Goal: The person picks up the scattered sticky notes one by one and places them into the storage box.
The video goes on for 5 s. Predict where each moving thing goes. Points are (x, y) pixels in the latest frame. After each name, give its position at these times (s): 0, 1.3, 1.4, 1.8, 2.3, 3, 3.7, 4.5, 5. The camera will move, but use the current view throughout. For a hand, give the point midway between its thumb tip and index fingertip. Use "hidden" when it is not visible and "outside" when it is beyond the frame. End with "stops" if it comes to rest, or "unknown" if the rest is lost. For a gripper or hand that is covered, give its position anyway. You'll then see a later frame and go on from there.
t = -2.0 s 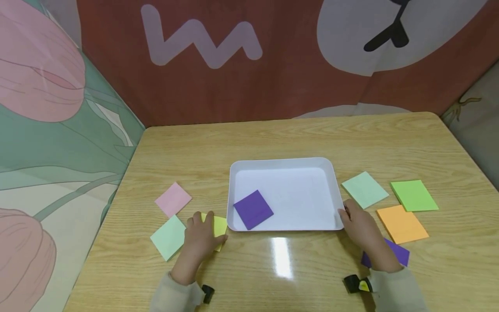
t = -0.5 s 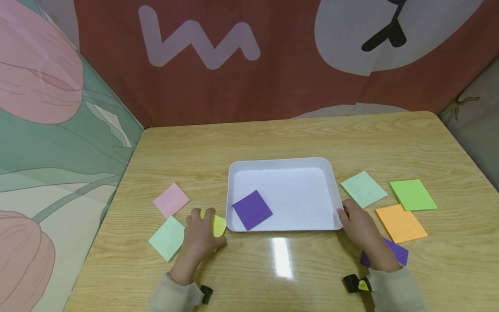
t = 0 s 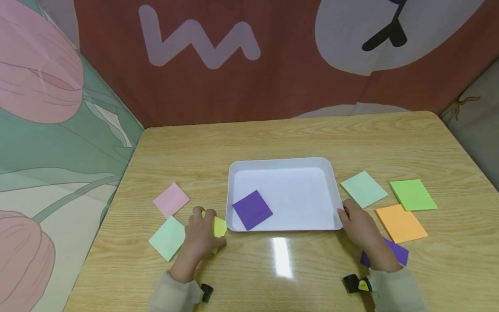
yellow sticky note pad: (210, 231) (209, 233) (209, 232) (208, 229) (208, 226) (209, 221) (223, 213) (236, 213) (246, 211)
left hand: (221, 228) (218, 227) (217, 226) (216, 222) (216, 219) (219, 214) (231, 208) (246, 209) (255, 208)

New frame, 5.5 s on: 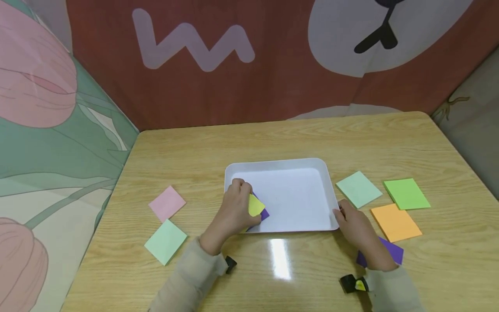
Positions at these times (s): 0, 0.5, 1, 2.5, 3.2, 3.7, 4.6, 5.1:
left hand: (257, 207) (257, 207) (259, 209) (264, 209) (258, 210) (250, 211) (220, 210) (211, 215)

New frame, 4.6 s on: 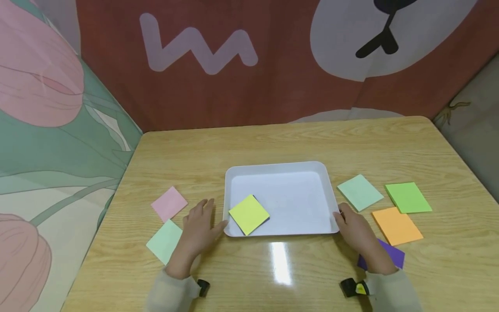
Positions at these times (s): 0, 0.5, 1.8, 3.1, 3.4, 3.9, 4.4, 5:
mint green sticky note pad: (167, 242) (167, 242) (167, 242) (171, 239) (176, 237) (181, 232) (187, 226) (196, 220)
left hand: (222, 210) (213, 216) (190, 232) (186, 235) (189, 234) (193, 229) (200, 222) (209, 218)

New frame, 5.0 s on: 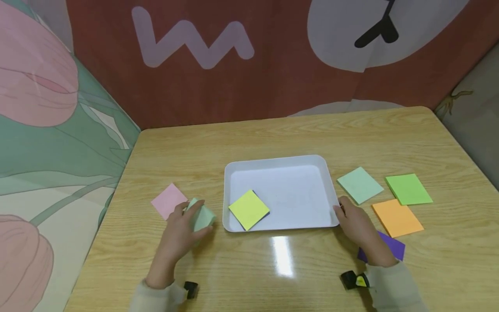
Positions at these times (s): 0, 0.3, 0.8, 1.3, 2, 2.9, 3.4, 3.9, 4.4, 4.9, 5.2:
mint green sticky note pad: (196, 218) (201, 213) (212, 212) (225, 210) (234, 209) (246, 206) (250, 207) stops
left hand: (209, 215) (214, 211) (225, 210) (237, 212) (245, 212) (258, 211) (262, 213) stops

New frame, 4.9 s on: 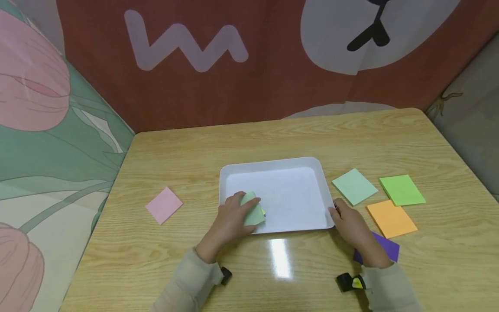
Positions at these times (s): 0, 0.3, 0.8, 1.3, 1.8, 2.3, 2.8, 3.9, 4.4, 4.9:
left hand: (260, 214) (261, 214) (263, 215) (263, 215) (263, 215) (259, 212) (251, 206) (211, 199) (200, 200) (193, 202)

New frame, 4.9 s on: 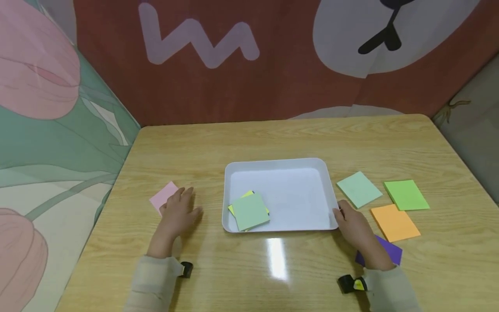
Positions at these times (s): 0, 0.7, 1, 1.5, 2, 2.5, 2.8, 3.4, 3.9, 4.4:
left hand: (198, 198) (194, 200) (192, 203) (190, 205) (186, 200) (184, 198) stops

